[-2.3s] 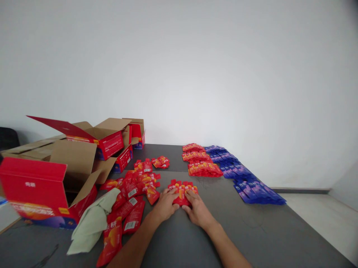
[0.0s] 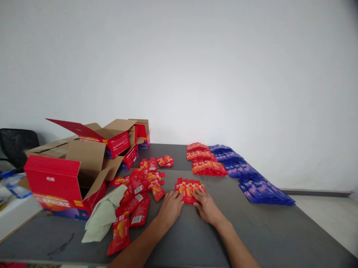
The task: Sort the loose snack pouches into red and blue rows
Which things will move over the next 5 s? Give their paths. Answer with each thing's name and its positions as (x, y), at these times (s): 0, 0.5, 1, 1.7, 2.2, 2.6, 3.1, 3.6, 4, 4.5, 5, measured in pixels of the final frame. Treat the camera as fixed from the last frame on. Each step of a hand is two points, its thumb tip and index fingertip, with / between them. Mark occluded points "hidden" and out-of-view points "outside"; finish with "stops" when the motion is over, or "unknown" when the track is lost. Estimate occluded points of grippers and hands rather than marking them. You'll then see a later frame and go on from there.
red snack pouch: (158, 192) (158, 190) (167, 181) (181, 180) (179, 181) (180, 182) (178, 183) (177, 190) (178, 186) hidden hidden
left hand: (183, 201)/(185, 196) (164, 197)/(167, 190) (167, 187)/(173, 182) (179, 177)/(180, 175) (176, 178)/(174, 182) (177, 178)/(176, 181) (176, 182)/(174, 187) (171, 189)/(171, 189) (186, 196)/(187, 186) (193, 196)/(193, 186) (183, 194)/(183, 185)
right hand: (196, 204)/(192, 193) (190, 197)/(188, 187) (178, 180)/(175, 177) (184, 179)/(181, 178) (183, 179)/(181, 180) (186, 177)/(185, 184) (191, 176)/(189, 180) (192, 199)/(190, 190) (190, 202)/(188, 191) (195, 201)/(193, 190) (188, 197)/(187, 187)

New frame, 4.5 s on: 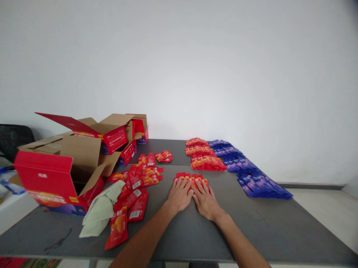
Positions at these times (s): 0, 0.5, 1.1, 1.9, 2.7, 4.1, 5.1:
red snack pouch: (138, 206) (138, 206) (141, 202) (170, 185) (199, 183) hidden hidden
red snack pouch: hidden hidden hidden (150, 180) (150, 180) (150, 180) (162, 179)
left hand: (192, 191)/(192, 181) (182, 189)/(181, 180) (151, 192)/(150, 191) (165, 179)/(164, 177) unknown
right hand: (194, 196)/(192, 185) (187, 192)/(185, 182) (170, 201)/(166, 199) (175, 189)/(177, 183) (202, 194)/(201, 183) (179, 187)/(175, 179) (171, 184)/(169, 181)

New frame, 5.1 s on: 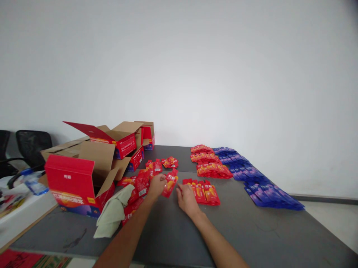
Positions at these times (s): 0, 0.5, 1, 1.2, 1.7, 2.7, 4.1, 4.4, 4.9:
red snack pouch: (170, 184) (183, 185) (206, 188) (208, 189) (209, 190) hidden hidden hidden hidden
red snack pouch: hidden (160, 179) (160, 179) (160, 179) (160, 179) (160, 179) (184, 183) (183, 183) (192, 188)
left hand: (166, 181)/(167, 180) (182, 189)/(179, 182) (204, 194)/(204, 186) (206, 200)/(204, 188) (206, 201)/(206, 192) (182, 188)/(184, 184) (181, 183)/(177, 179) (186, 180)/(186, 182) (194, 184)/(192, 181)
right hand: (179, 189)/(176, 186) (189, 187)/(188, 186) (211, 198)/(208, 190) (213, 199)/(209, 192) (214, 203)/(210, 194) (188, 190)/(184, 182) (187, 184)/(187, 186) (185, 192)/(182, 183) (202, 199)/(197, 186)

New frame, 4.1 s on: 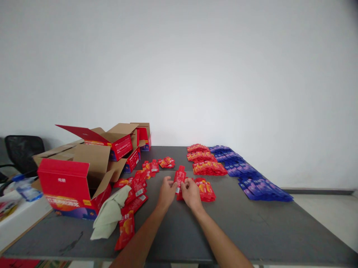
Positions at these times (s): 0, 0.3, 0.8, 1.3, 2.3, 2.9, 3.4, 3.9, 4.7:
red snack pouch: (180, 182) (179, 181) (188, 185) (193, 188) (194, 189) hidden hidden hidden hidden
red snack pouch: hidden hidden (141, 179) (141, 179) (141, 179) (141, 179) (140, 180) (162, 180) (174, 186)
left hand: (177, 181)/(173, 178) (181, 178)/(181, 180) (190, 182)/(188, 179) (195, 199)/(191, 185) (194, 200)/(194, 185) (161, 189)/(161, 181) (144, 188)/(144, 182) (158, 185)/(156, 177) (167, 181)/(169, 186)
right hand: (183, 182)/(182, 184) (180, 190)/(177, 181) (197, 196)/(192, 184) (200, 202)/(197, 185) (202, 199)/(196, 185) (169, 189)/(163, 184) (162, 190)/(158, 185) (165, 183)/(164, 179) (177, 181)/(178, 186)

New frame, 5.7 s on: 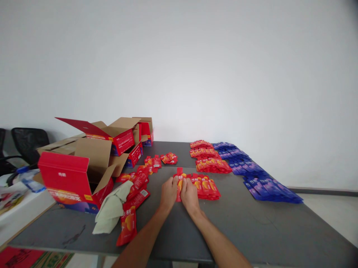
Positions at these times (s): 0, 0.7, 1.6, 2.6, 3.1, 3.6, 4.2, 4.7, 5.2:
red snack pouch: (180, 184) (183, 179) (187, 185) hidden hidden hidden hidden hidden hidden
red snack pouch: (139, 199) (139, 199) (139, 199) (139, 199) (142, 195) (158, 187) (172, 182) (178, 181) (183, 190)
left hand: (177, 177)/(178, 186) (181, 177)/(178, 174) (182, 190)/(187, 181) (164, 195)/(166, 182) (158, 193)/(160, 186) (161, 190)/(164, 183) (171, 184)/(174, 182) (174, 176)/(173, 176) (183, 179)/(182, 182)
right hand: (185, 179)/(181, 184) (197, 180)/(193, 173) (193, 195)/(190, 185) (178, 191)/(174, 185) (171, 195)/(165, 188) (172, 192)/(167, 185) (178, 183)/(175, 186) (184, 186)/(185, 189) (186, 184)/(187, 189)

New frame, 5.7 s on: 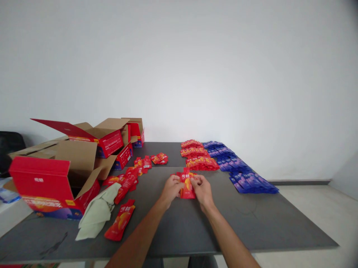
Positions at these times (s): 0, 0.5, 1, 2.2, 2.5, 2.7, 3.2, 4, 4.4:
red snack pouch: (187, 184) (196, 179) (197, 183) hidden hidden hidden hidden hidden hidden
red snack pouch: (120, 221) (120, 221) (120, 221) (118, 219) (127, 218) (129, 218) (136, 211) (155, 188) (154, 187)
left hand: (186, 183)/(182, 180) (195, 186)/(196, 180) (196, 189)/(194, 183) (134, 203)/(135, 193) (143, 196)/(146, 187) (143, 198)/(147, 195) (140, 200)/(143, 197) (150, 183)/(151, 186) (147, 181)/(149, 188)
right hand: (192, 178)/(193, 178) (199, 188)/(198, 179) (200, 191)/(198, 182) (155, 201)/(150, 195) (156, 199)/(152, 199) (156, 199)/(153, 200) (154, 198)/(150, 197) (160, 182)/(159, 188) (160, 182)/(159, 188)

